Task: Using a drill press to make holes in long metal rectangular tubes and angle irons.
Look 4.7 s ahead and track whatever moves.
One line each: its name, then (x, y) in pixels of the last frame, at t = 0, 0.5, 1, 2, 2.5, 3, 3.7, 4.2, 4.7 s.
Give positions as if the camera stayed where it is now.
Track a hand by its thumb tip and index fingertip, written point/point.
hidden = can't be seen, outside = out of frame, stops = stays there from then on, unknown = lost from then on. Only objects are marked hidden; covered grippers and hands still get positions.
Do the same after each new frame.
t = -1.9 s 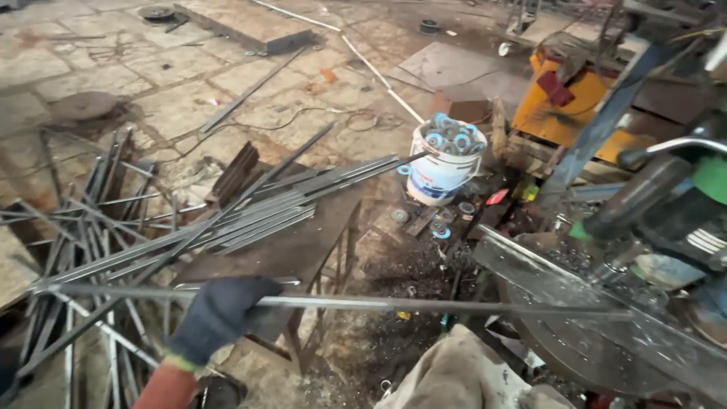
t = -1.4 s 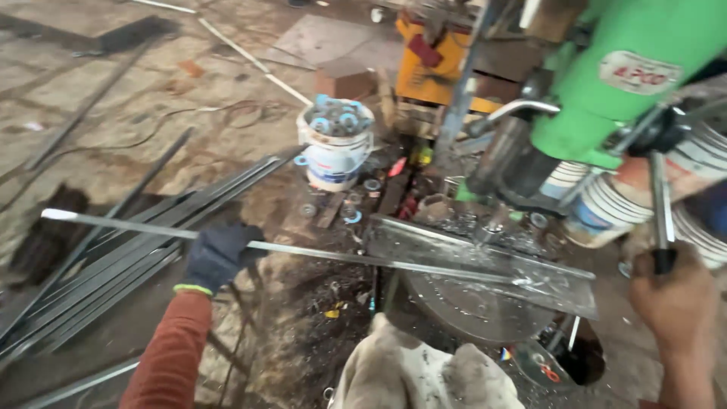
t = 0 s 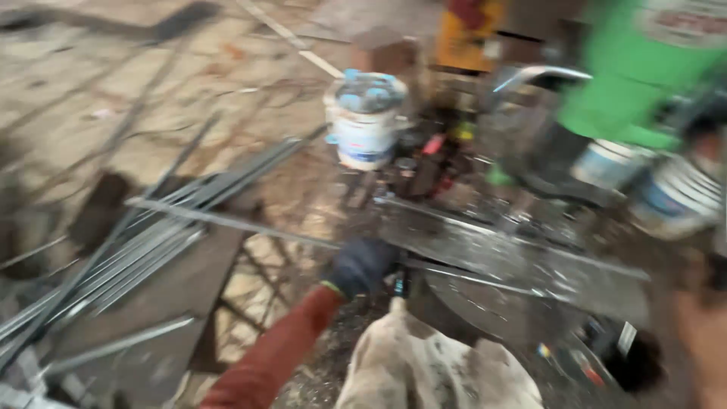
long metal rectangular tube: (338, 247) (323, 251) (317, 248) (287, 191) (291, 191) (293, 188) (286, 187) (281, 178) (291, 205)
drill press feed handle with black grips: (713, 153) (705, 138) (695, 121) (702, 125) (705, 114) (706, 124) (702, 111) (703, 114) (710, 115)
left hand: (391, 267)/(389, 262) (382, 266)/(377, 263) (374, 265)/(373, 256) (374, 215)/(362, 214) (373, 216)/(365, 212) (378, 215)/(367, 211) (374, 213)/(367, 207) (378, 210)/(372, 206) (363, 213)/(361, 211)

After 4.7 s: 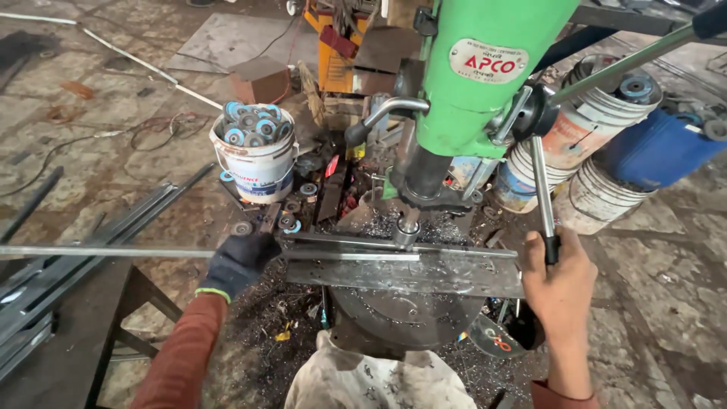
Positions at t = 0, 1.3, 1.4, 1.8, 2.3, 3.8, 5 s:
long metal rectangular tube: (193, 253) (200, 238) (200, 237) (192, 242) (196, 235) (267, 237) (281, 236)
drill press feed handle with black grips: (537, 123) (541, 125) (539, 126) (543, 137) (547, 140) (536, 122) (534, 115)
left hand: (277, 246)/(275, 244) (295, 239)/(285, 250) (295, 239)/(281, 255) (294, 243)/(281, 250) (301, 247)/(289, 249) (304, 239)/(287, 237) (301, 238)/(290, 233)
right hand: (533, 233)/(546, 237) (521, 230)/(526, 243) (521, 231)/(525, 240) (500, 213)/(508, 214) (500, 214)/(510, 217) (537, 236)/(545, 246) (506, 217)/(511, 219)

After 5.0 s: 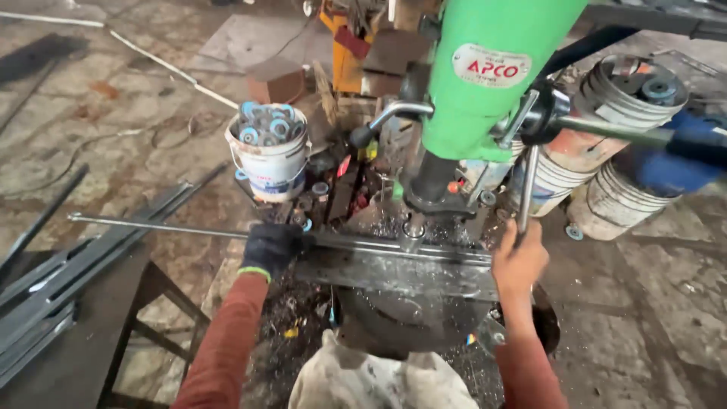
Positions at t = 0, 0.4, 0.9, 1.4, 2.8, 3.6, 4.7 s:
long metal rectangular tube: (290, 239) (293, 251) (343, 256) (343, 257) (353, 251) (354, 253) (429, 263)
left hand: (309, 240)/(299, 236) (265, 258)/(249, 253) (328, 260)/(298, 230) (306, 260)/(295, 233) (293, 245)/(298, 242) (303, 247)/(299, 243) (325, 259)/(310, 218)
right hand: (512, 224)/(518, 226) (532, 237)/(542, 242) (536, 239)/(545, 250) (532, 238)/(542, 250) (533, 240)/(540, 247) (501, 200)/(509, 209) (539, 244)/(562, 259)

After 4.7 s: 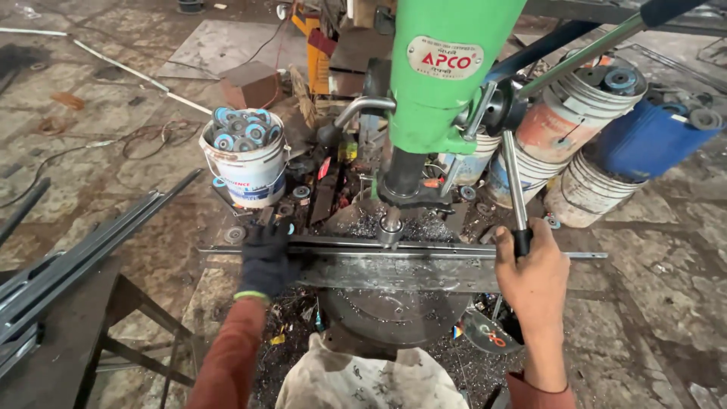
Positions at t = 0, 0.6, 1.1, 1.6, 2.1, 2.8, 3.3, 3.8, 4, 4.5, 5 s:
long metal rectangular tube: (403, 253) (406, 253) (409, 251) (413, 252) (422, 256) (419, 276) (476, 253) (477, 253) (478, 256) stops
drill press feed handle with black grips: (505, 118) (503, 121) (507, 118) (510, 122) (522, 119) (508, 119) stops
left hand: (299, 256)/(281, 215) (277, 248)/(275, 235) (269, 248)/(275, 236) (282, 245)/(276, 240) (282, 239)/(283, 236) (279, 307)/(268, 299) (340, 259)/(327, 252) (341, 259)/(322, 249) (330, 257)/(320, 234) (343, 256)/(336, 246) (336, 250)/(338, 244)
right hand: (501, 228)/(523, 241) (498, 231)/(518, 236) (497, 229)/(514, 237) (478, 203)/(485, 207) (486, 200)/(496, 205) (509, 229)/(526, 228) (508, 231)/(523, 231) (506, 232)/(522, 234) (506, 231)/(521, 234) (508, 235)/(521, 238) (494, 226)/(502, 230)

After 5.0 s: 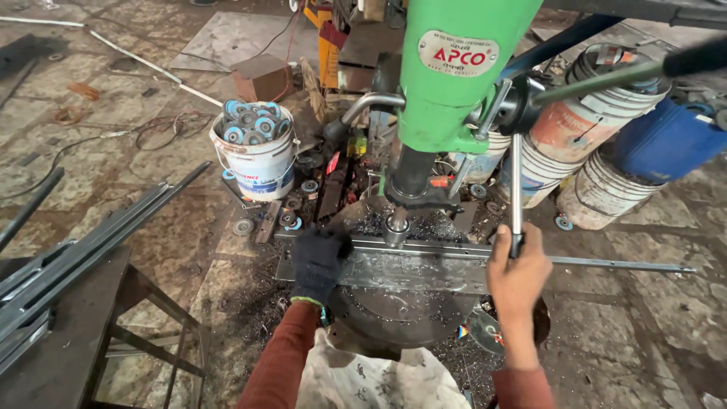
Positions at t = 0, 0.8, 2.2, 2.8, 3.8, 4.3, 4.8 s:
long metal rectangular tube: (491, 256) (502, 251) hidden outside (108, 274) (116, 275) (119, 272)
drill press feed handle with black grips: (520, 116) (524, 104) (502, 101) (507, 110) (505, 123) (529, 141) (517, 129)
left hand: (340, 245)/(343, 239) (339, 248)/(343, 234) outside (108, 289)/(130, 306) (246, 268)/(249, 267) (240, 269)/(247, 264) (173, 268)/(156, 249)
right hand: (502, 225)/(511, 230) (481, 185)/(492, 190) (507, 204)/(521, 210) (516, 227)/(533, 238) (507, 244)/(522, 249) (535, 253)/(535, 267) (515, 258)/(533, 258)

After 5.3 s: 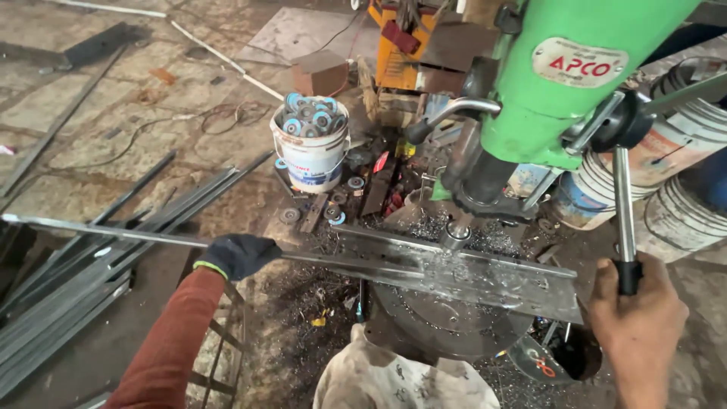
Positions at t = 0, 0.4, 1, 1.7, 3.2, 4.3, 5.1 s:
long metal rectangular tube: (216, 245) (239, 232) (253, 232) (249, 230) (236, 228) (242, 245) (249, 231)
drill press feed handle with black grips: (620, 134) (623, 132) (625, 130) (613, 121) (610, 131) (623, 133) (615, 132)
left hand: (280, 255)/(273, 251) (331, 244)/(323, 234) (324, 244)/(321, 236) (325, 244)/(316, 237) (340, 242)/(326, 240) (336, 247)/(331, 249) (337, 241)/(329, 245)
right hand: (607, 262)/(625, 276) (607, 260)/(629, 269) (615, 255)/(618, 273) (577, 236)/(578, 245) (559, 226)/(564, 229) (608, 258)/(620, 271) (571, 241)/(579, 248)

